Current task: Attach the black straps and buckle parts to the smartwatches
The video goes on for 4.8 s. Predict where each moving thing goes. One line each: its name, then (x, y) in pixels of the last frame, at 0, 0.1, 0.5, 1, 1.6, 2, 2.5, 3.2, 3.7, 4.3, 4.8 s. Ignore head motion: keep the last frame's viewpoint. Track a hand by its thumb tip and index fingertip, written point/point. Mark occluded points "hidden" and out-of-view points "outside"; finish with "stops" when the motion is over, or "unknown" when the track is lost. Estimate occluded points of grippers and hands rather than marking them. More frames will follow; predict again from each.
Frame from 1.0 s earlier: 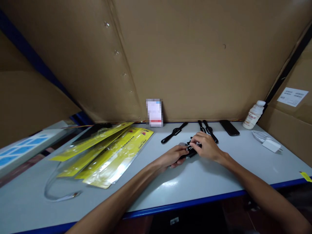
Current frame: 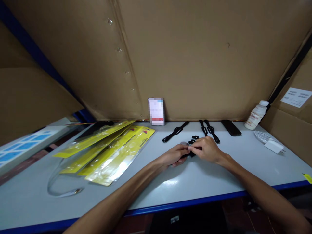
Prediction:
left hand: (191, 150)/(190, 154) (190, 151)/(190, 154) (190, 150)/(194, 147) (190, 149)/(193, 150) stops
right hand: (191, 147)/(195, 155) (191, 145)/(195, 153) (197, 138)/(200, 146) (195, 143)/(200, 150) (193, 145)/(197, 153) (193, 143)/(195, 150) (192, 144)/(195, 152) (192, 144)/(193, 151) (191, 145)/(193, 151) (193, 145)/(195, 152) (194, 144)/(196, 151)

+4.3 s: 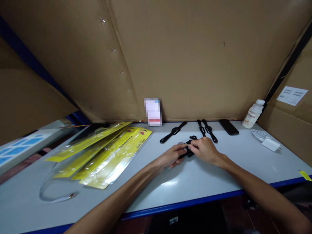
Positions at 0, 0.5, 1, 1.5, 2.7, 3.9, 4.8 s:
black watch strap with case frame: (209, 130) (209, 130) (209, 130) (209, 130) (209, 130) (220, 129) (218, 129)
left hand: (188, 150)/(191, 151) (187, 150)/(190, 151) (188, 150)/(190, 151) (187, 154)/(189, 155) (187, 154)/(193, 153) (178, 142)/(179, 135) (175, 142)/(179, 135)
right hand: (190, 145)/(193, 152) (192, 144)/(194, 151) (192, 143)/(191, 147) (190, 154)/(188, 152) (190, 144)/(195, 148) (220, 128)/(221, 130) (210, 136)/(213, 136)

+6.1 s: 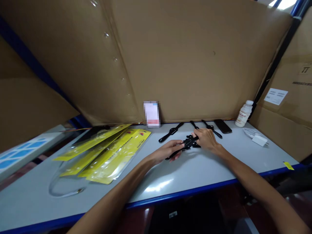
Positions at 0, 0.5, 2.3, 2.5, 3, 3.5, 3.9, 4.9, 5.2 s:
black watch strap with case frame: (184, 147) (167, 130) (173, 134) (174, 134) (175, 133) (178, 137) (186, 160) (172, 133) (176, 133)
square silvery smartwatch body: (196, 146) (196, 146) (197, 144) (197, 143) (198, 142) (195, 132) (187, 148) (188, 134) (185, 137)
left hand: (187, 145)/(183, 151) (174, 133)/(177, 135) (174, 134)/(177, 138) (174, 134)/(177, 139) (178, 132)/(180, 137) (182, 138)/(179, 143) (185, 164)/(180, 164) (178, 136)/(175, 138) (180, 136)/(176, 139)
right hand: (193, 134)/(194, 137) (200, 134)/(199, 136) (200, 143)/(201, 141) (198, 144)/(198, 140) (200, 147)/(200, 141) (195, 133)/(202, 132) (189, 149)/(194, 149) (189, 134)/(195, 136) (185, 135)/(190, 140)

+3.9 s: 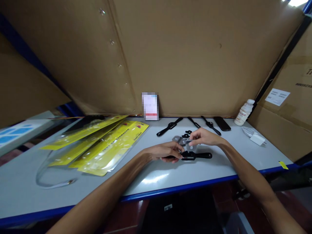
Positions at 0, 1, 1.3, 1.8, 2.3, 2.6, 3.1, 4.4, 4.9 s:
black watch strap with case frame: (188, 155) (174, 127) (178, 127) (182, 132) (182, 132) (180, 129) (176, 129) (180, 134) (180, 134)
square silvery smartwatch body: (186, 144) (188, 129) (185, 132) (182, 133) (182, 133) (179, 129) (177, 128) (180, 133) (180, 133)
left hand: (184, 159)/(179, 159) (178, 131)/(174, 132) (180, 131)/(175, 134) (183, 133)/(180, 139) (183, 133)/(178, 140) (181, 130)/(175, 138) (179, 131)/(173, 138) (181, 134)/(177, 141) (181, 135)/(178, 141)
right hand: (189, 145)/(193, 145) (189, 129)/(195, 132) (185, 131)/(189, 136) (184, 133)/(186, 137) (184, 133)/(186, 138) (199, 120)/(195, 124) (196, 135)/(191, 134) (201, 133)/(201, 133) (201, 138)/(199, 133)

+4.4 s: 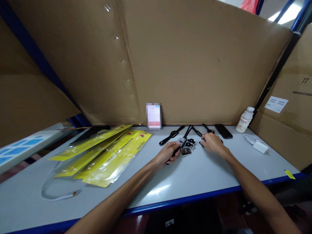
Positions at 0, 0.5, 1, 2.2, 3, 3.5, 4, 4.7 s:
small black watch cover piece: (201, 143) (202, 143) (202, 144) (187, 141) (186, 141) (187, 143) (190, 141) (192, 134)
left hand: (183, 143)/(179, 149) (183, 144)/(180, 150) (183, 144)/(180, 150) (185, 144)/(182, 149) (185, 141)/(182, 151) (189, 146)/(187, 152) (187, 146)/(184, 152) (188, 147)/(184, 152)
right hand: (203, 141)/(203, 141) (203, 146)/(201, 141) (202, 146)/(204, 145) (187, 144)/(191, 143) (186, 143)/(191, 145) (185, 146)/(191, 149) (193, 136)/(201, 142) (193, 135)/(196, 135)

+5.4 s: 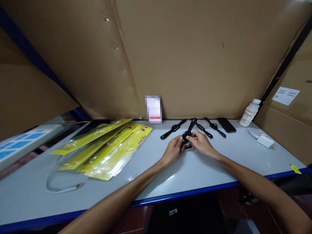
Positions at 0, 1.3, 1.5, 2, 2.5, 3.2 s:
black watch strap with case frame: (187, 136) (187, 134) (187, 134) (189, 138) (189, 139) (180, 130)
square silvery smartwatch body: (187, 136) (187, 135) (187, 135) (189, 138) (189, 139) (180, 130)
small black watch cover piece: (187, 135) (187, 133) (187, 134) (189, 138) (189, 138) (180, 129)
left hand: (186, 136)/(183, 145) (188, 137)/(184, 142) (188, 137)/(184, 142) (191, 140)/(190, 145) (191, 138)/(190, 145) (183, 132)/(177, 139)
right hand: (187, 138)/(190, 141) (188, 136)/(192, 140) (189, 136)/(192, 139) (187, 137)/(191, 140) (188, 136)/(190, 140) (201, 127)/(201, 132)

